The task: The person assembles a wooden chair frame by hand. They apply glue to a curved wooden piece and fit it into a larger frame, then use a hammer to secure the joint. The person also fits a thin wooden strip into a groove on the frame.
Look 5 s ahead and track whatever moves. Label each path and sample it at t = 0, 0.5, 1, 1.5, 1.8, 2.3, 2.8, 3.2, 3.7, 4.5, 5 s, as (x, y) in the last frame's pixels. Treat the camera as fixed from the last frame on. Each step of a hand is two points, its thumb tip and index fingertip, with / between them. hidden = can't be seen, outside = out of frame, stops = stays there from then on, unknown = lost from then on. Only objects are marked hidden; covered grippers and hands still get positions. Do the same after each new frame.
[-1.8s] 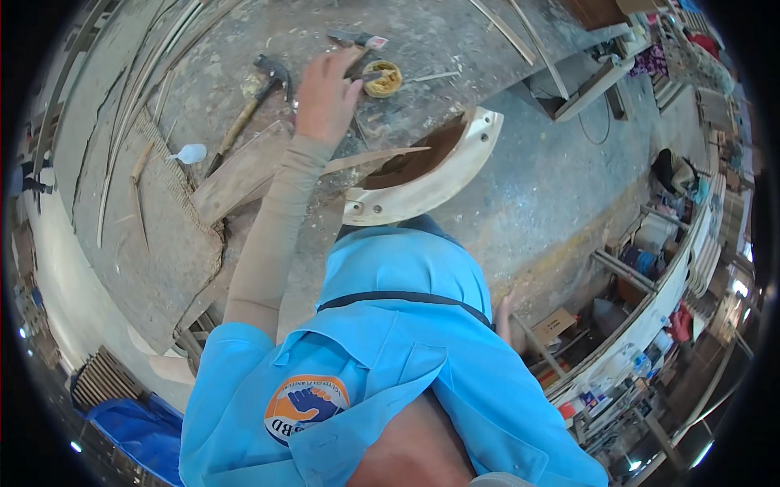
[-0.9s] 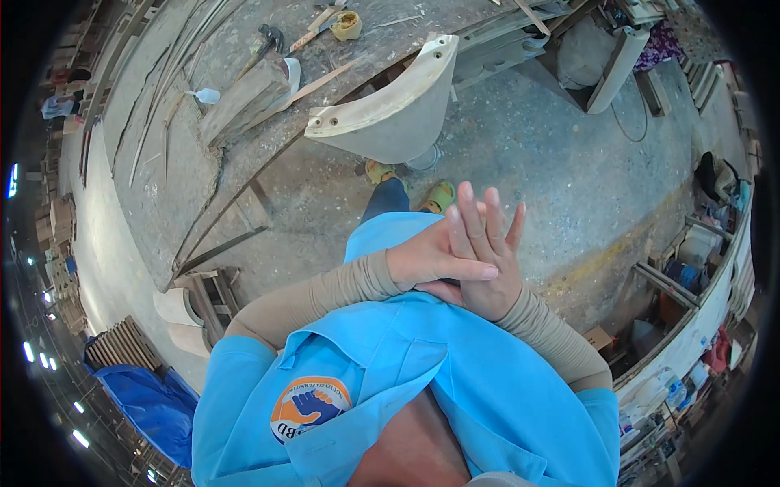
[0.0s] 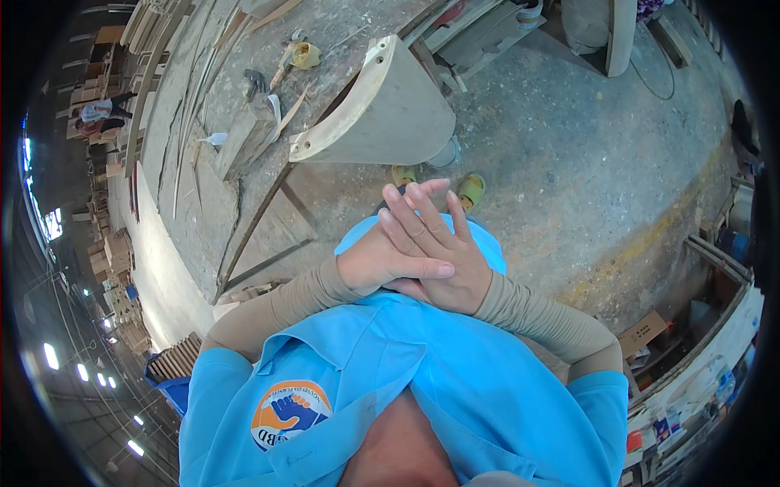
left hand: (453, 273)/(449, 185) (452, 278)/(443, 173) (456, 266)/(436, 172) (467, 262)/(448, 176) (472, 266)/(452, 183) (473, 267)/(446, 187) (488, 270)/(467, 202) (485, 259)/(468, 197) (468, 263)/(467, 211) (447, 254)/(454, 224) (350, 223)/(371, 154)
right hand: (390, 282)/(380, 213) (396, 275)/(379, 213) (399, 264)/(379, 212) (401, 264)/(384, 205) (392, 275)/(379, 212) (398, 271)/(392, 206) (412, 272)/(418, 198) (404, 268)/(421, 193) (398, 267)/(405, 192) (366, 279)/(365, 196) (316, 242)/(293, 176)

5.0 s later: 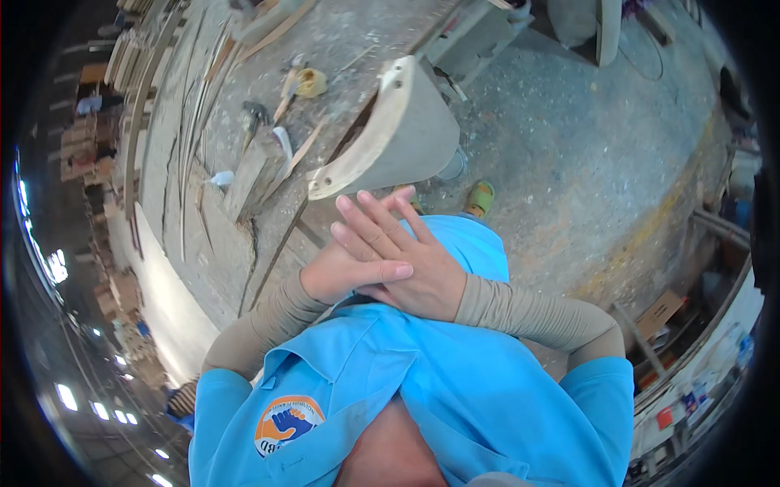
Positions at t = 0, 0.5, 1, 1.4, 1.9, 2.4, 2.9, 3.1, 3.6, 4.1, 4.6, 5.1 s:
curved hollow wooden frame piece: (396, 136) (396, 136) (396, 136) (396, 136) (413, 135) (397, 139) (404, 152) (412, 157) (449, 173) (460, 176) (469, 180) (461, 173)
narrow chisel with wooden handle: hidden hidden hidden hidden hidden hidden hidden hidden hidden outside (362, 5) (383, 95)
left hand: (407, 274)/(414, 193) (241, 180)/(247, 156) (255, 181)/(269, 164) (285, 178)/(299, 161) (310, 189)/(316, 166) (349, 211)/(336, 167) (362, 226)/(352, 177) (369, 234)/(367, 185) (356, 219)/(367, 176) (342, 9)/outside outside outside
right hand: (362, 289)/(333, 226) (421, 154)/(431, 131) (431, 142)/(441, 116) (428, 142)/(442, 116) (416, 142)/(443, 112) (400, 148)/(444, 118) (423, 162)/(471, 131) (433, 164)/(486, 141) (457, 181)/(505, 168) (469, 194)/(517, 178) (474, 198)/(521, 180) (464, 185)/(516, 169)

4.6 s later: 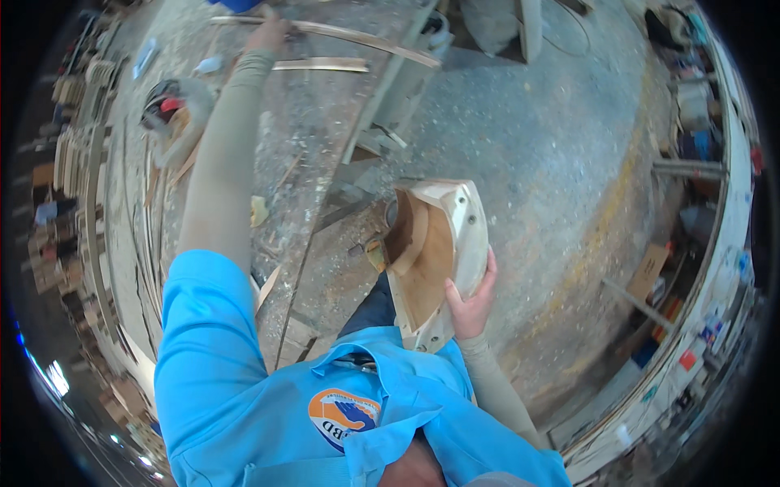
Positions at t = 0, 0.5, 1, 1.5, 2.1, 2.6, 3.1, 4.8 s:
curved hollow wooden frame piece: (436, 256) (426, 254) (436, 248) (428, 258) (429, 269) (430, 268) (426, 272) (424, 267)
narrow chisel with wooden handle: (274, 116) (330, 222) (382, 308) (423, 271) (418, 260) (425, 254) (430, 251) (417, 246)
left hand: (285, 33)/(287, 26) outside (388, 277)/(408, 264) (419, 284)/(427, 259) (415, 273)/(426, 255) (410, 271)/(424, 254) (402, 261)/(424, 247) (396, 260)/(430, 245)

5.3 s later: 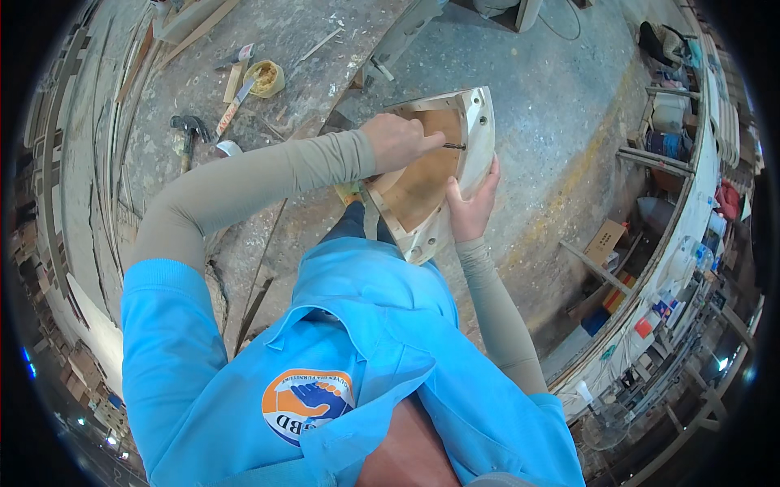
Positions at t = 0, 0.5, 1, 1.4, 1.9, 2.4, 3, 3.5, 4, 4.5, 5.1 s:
narrow chisel with wooden handle: (439, 144) (425, 142) (424, 142) (430, 143) (421, 141) (435, 144) (421, 146) (436, 148) (437, 146) (385, 167) (348, 205)
left hand: (415, 150)/(436, 137) (417, 152)/(425, 149) (420, 158)/(430, 151) (410, 146)/(419, 140) (416, 155)/(422, 156) (420, 149)/(426, 140) (443, 148)/(427, 164) (436, 156)/(432, 148) (441, 155)/(429, 157) (392, 181)/(384, 176) (348, 219)/(348, 207)
right hand: (450, 181)/(494, 154) (451, 181)/(494, 155) (449, 183)/(495, 155) (448, 181)/(491, 151) (451, 181)/(492, 153) (452, 182)/(494, 153) (453, 183)/(495, 155) (456, 183)/(497, 156) (455, 181)/(497, 155) (455, 177)/(494, 151) (446, 166)/(486, 139)

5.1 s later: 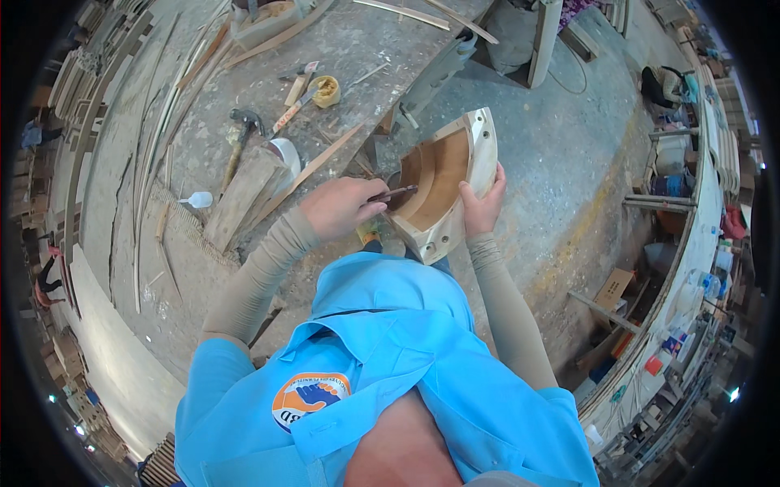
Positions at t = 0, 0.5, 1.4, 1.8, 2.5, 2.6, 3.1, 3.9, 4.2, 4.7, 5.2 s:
curved hollow wooden frame piece: (448, 183) (432, 172) (417, 170) (404, 153) (403, 156) stops
narrow chisel with wooden handle: (383, 196) (272, 127) (253, 136) stops
left hand: (381, 207)/(381, 199) (275, 137)/(273, 128) (340, 153)/(344, 131) (408, 180)/(397, 144) (407, 179)/(397, 142) (406, 179)/(397, 142) (414, 178)/(392, 140) (426, 148)/(397, 111) (425, 147)/(401, 109) (422, 146)/(404, 110) (314, 123)/(307, 112)
right hand: (463, 184)/(497, 163) (437, 171)/(477, 149) (411, 172)/(451, 146) (417, 161)/(425, 142) (422, 150)/(424, 146) (421, 150)/(424, 147) (422, 150)/(425, 146) (427, 146)/(426, 142) (425, 146)/(425, 142) (425, 145)/(423, 141) (435, 144)/(427, 128)

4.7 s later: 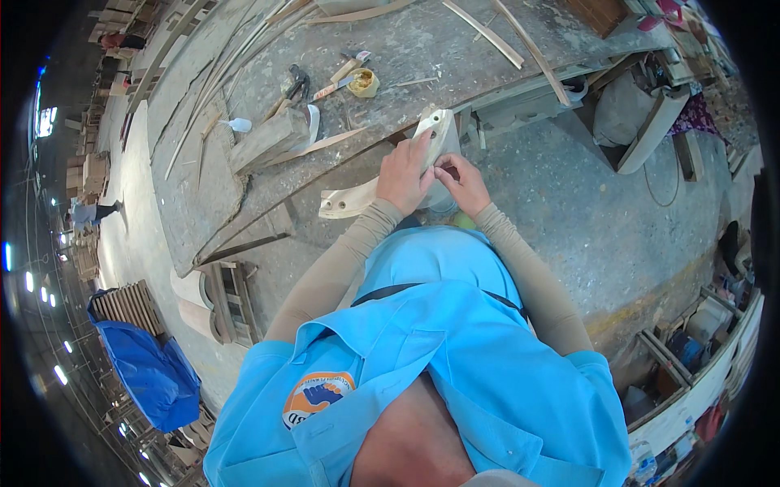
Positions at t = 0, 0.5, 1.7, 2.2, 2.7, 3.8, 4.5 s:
claw hammer with wooden handle: (283, 97) (283, 97) (248, 64) (478, 216) (440, 258) (415, 226) (414, 223)
left hand: (431, 172)/(427, 131) (334, 110)/(334, 98) (268, 66)/(265, 60) (443, 211)/(455, 174) (408, 192)/(406, 137) (408, 169)/(414, 136) (407, 168)/(413, 136)
right hand: (437, 173)/(438, 167) (445, 176)/(448, 157) (437, 183)/(464, 148) (513, 197)/(502, 179) (473, 223)/(459, 215) (454, 202)/(437, 192) (454, 199)/(437, 190)

